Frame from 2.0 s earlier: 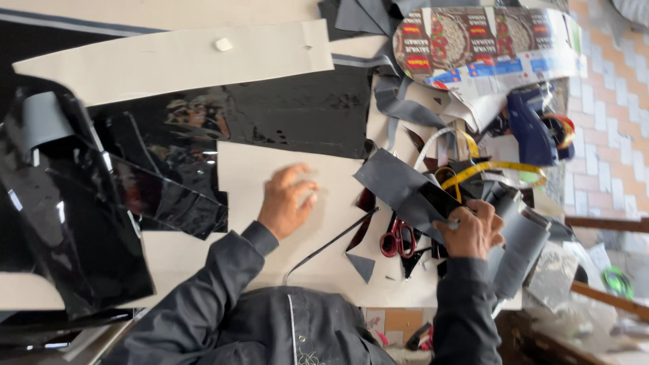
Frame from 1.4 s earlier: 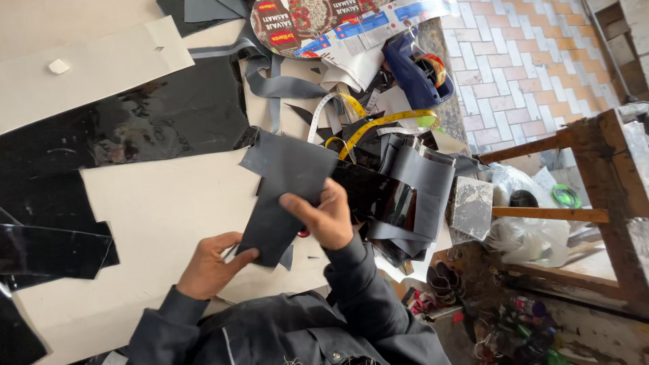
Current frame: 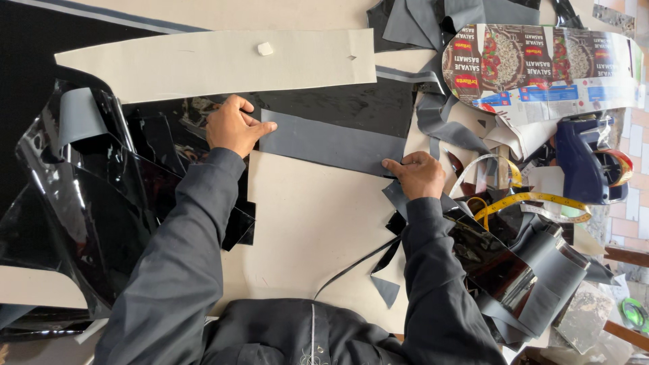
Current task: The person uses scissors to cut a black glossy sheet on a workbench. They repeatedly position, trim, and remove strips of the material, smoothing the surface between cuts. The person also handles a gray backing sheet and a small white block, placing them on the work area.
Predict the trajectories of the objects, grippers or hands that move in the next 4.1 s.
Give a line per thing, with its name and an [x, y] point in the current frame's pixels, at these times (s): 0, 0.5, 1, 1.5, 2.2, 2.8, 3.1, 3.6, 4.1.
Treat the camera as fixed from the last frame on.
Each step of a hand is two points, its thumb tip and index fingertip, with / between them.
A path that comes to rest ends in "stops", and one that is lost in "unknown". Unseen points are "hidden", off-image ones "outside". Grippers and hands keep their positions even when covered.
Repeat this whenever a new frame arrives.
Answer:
red-handled scissors: [415, 262] [415, 262] [415, 262] [417, 243] [411, 280] [377, 251] [382, 224] [389, 217] [387, 217]
left hand: [272, 126]/[249, 111] [331, 166]/[333, 137] [349, 171]/[357, 143] [348, 163]/[353, 137] [344, 170]/[351, 145] stops
right hand: [384, 164]/[405, 166] [407, 171]/[414, 165] [436, 185]/[441, 177] [401, 245]/[427, 237] [414, 301]/[400, 293] [399, 262]/[367, 278] [384, 229]/[364, 249] [382, 224]/[370, 244] [378, 223]/[367, 244]

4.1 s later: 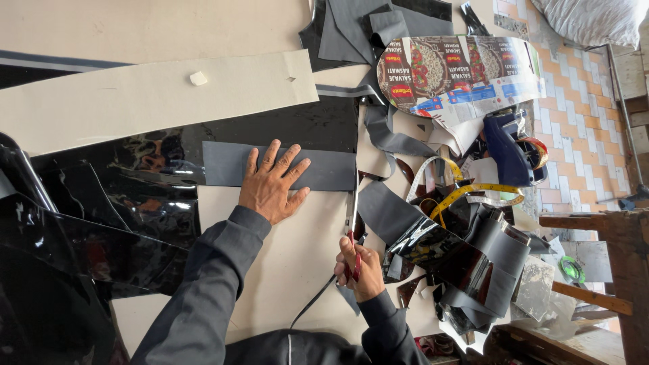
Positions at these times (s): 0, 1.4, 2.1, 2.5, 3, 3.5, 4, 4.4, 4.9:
gray rectangular strip: [280, 166] [285, 158] [292, 166] [293, 165] [290, 165] [290, 162] [289, 163] [284, 164] [282, 165]
red-handled scissors: [353, 229] [420, 184] [401, 150] [397, 149] [376, 148] [373, 148] [361, 148] [343, 148] [325, 149]
left hand: [306, 190]/[306, 161] [337, 209]/[327, 172] [340, 211]/[327, 180] [339, 210]/[326, 181] [336, 208]/[324, 179] [334, 207]/[322, 178] stops
right hand: [345, 238]/[338, 260] [435, 199]/[448, 209] [411, 164]/[423, 163] [410, 167]/[425, 162] [386, 164]/[398, 159] [381, 166]/[397, 158] [369, 166]/[385, 158] [347, 167]/[368, 159] [331, 167]/[353, 161]

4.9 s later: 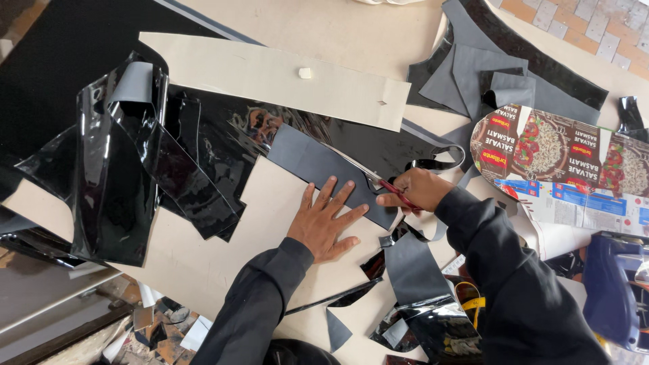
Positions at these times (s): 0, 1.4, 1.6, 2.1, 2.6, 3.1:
gray rectangular strip: [335, 174] [339, 174] [340, 175] [333, 176] [311, 175] [311, 175]
red-handled scissors: [381, 182] [443, 217] [473, 221] [460, 235] stops
left hand: [358, 240]/[364, 206] [360, 239]/[368, 205] [362, 239]/[370, 206] [359, 241]/[369, 208] [307, 261]/[329, 222] outside
right hand: [379, 202]/[406, 211] [443, 243]/[450, 250] [475, 252]/[493, 246] [353, 310]/[364, 295] [279, 315]/[307, 283] outside

